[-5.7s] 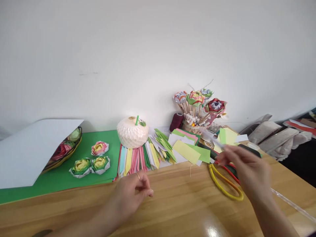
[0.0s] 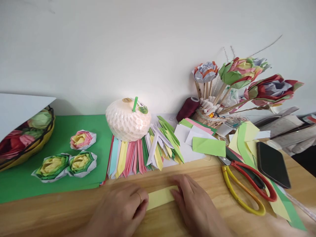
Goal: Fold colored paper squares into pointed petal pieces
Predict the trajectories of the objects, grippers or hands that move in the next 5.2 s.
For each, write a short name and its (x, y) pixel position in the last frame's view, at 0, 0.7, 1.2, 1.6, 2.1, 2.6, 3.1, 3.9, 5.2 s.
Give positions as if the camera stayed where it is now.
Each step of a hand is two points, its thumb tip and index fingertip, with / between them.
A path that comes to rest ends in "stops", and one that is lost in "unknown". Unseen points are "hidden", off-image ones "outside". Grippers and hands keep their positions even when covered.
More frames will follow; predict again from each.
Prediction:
yellow paper rectangle: (160, 197) (161, 197) (161, 198) (162, 198) (160, 198) (158, 201) (161, 211) (165, 212) (160, 189)
left hand: (140, 198)/(142, 207) (144, 200)/(155, 199) (142, 208)/(157, 197) (151, 213)/(151, 207) (142, 208)/(160, 202) (126, 218)/(139, 212) (150, 220)/(159, 202) (156, 207)/(165, 208) (143, 219)/(147, 213)
right hand: (177, 188)/(171, 184) (176, 188)/(177, 182) (179, 208)/(172, 197) (177, 224)/(168, 206) (188, 217)/(180, 203) (194, 216)/(187, 209) (173, 205)/(173, 211) (178, 230)/(167, 232) (162, 201)/(163, 212)

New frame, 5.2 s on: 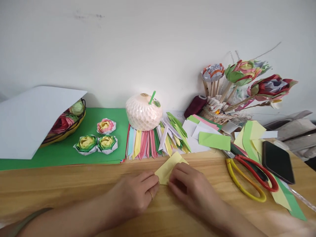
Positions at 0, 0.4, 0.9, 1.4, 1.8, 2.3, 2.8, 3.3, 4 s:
yellow paper rectangle: (170, 170) (170, 169) (170, 169) (171, 196) (176, 194) (177, 191) (176, 194) (177, 193) (176, 195)
left hand: (158, 187)/(159, 187) (157, 188)/(158, 187) (160, 186)/(157, 189) (158, 179)/(160, 177) (159, 186)/(166, 177) (156, 183)/(165, 175) (156, 183)/(166, 174) (160, 183)/(167, 173) (150, 183)/(166, 176)
right hand: (172, 179)/(173, 188) (172, 177)/(172, 184) (172, 177)/(172, 180) (170, 193)/(161, 195) (172, 172)/(172, 173) (173, 171)/(167, 173) (173, 178)/(168, 179) (171, 177)/(170, 182) (193, 195)/(185, 197)

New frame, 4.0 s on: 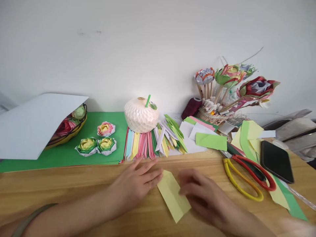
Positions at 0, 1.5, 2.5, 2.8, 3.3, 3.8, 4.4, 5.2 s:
yellow paper rectangle: (173, 195) (168, 176) (170, 177) (166, 188) (167, 188) (166, 190) (168, 186) (166, 179)
left hand: (147, 183)/(163, 176) (162, 198)/(167, 192) (156, 177)/(161, 175) (153, 179)/(156, 176) (154, 180)/(160, 172) (155, 176)/(160, 171) (154, 175)/(158, 174) (156, 182)/(153, 189)
right hand: (189, 194)/(180, 195) (175, 183)/(176, 190) (166, 165)/(165, 167) (171, 167)/(171, 173) (170, 171)/(166, 175) (170, 175)/(167, 183) (197, 178)/(185, 177) (183, 183)/(177, 185)

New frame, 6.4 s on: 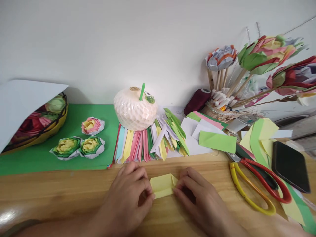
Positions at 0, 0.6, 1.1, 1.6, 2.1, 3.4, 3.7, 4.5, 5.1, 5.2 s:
yellow paper rectangle: (161, 186) (161, 186) (163, 187) (162, 191) (164, 200) (159, 187) (158, 187) (159, 183) (159, 181) (159, 180)
left hand: (151, 187)/(149, 197) (148, 190)/(147, 196) (155, 196)/(169, 193) (143, 221)/(153, 204) (148, 194)/(154, 183) (149, 192)/(148, 188) (147, 190)/(145, 189) (144, 183)/(144, 188) (148, 179)/(147, 188) (148, 178)/(146, 187)
right hand: (179, 186)/(178, 194) (179, 186)/(180, 193) (181, 205)/(170, 196) (191, 214)/(177, 197) outside/(161, 232) (175, 195)/(168, 192) (174, 195)/(169, 191) (175, 186)/(174, 194) (175, 183)/(173, 191) (175, 182)/(172, 190)

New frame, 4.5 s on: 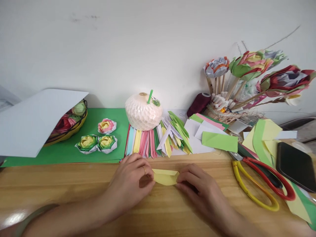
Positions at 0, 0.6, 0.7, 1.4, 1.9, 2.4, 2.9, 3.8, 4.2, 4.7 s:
left hand: (152, 176)/(152, 180) (156, 173)/(155, 180) (156, 171)/(154, 179) (154, 168)/(153, 176) (151, 167)/(150, 174) (158, 186)/(167, 176) (151, 188)/(159, 180) (157, 171)/(153, 175) (157, 171)/(154, 174) (158, 177)/(159, 181)
right hand: (180, 180)/(179, 187) (180, 177)/(178, 184) (180, 176)/(177, 183) (177, 173)/(176, 180) (179, 175)/(180, 180) (179, 186)/(168, 176) (183, 195)/(172, 177) (175, 174)/(172, 180) (173, 178)/(172, 180) (173, 184)/(166, 181)

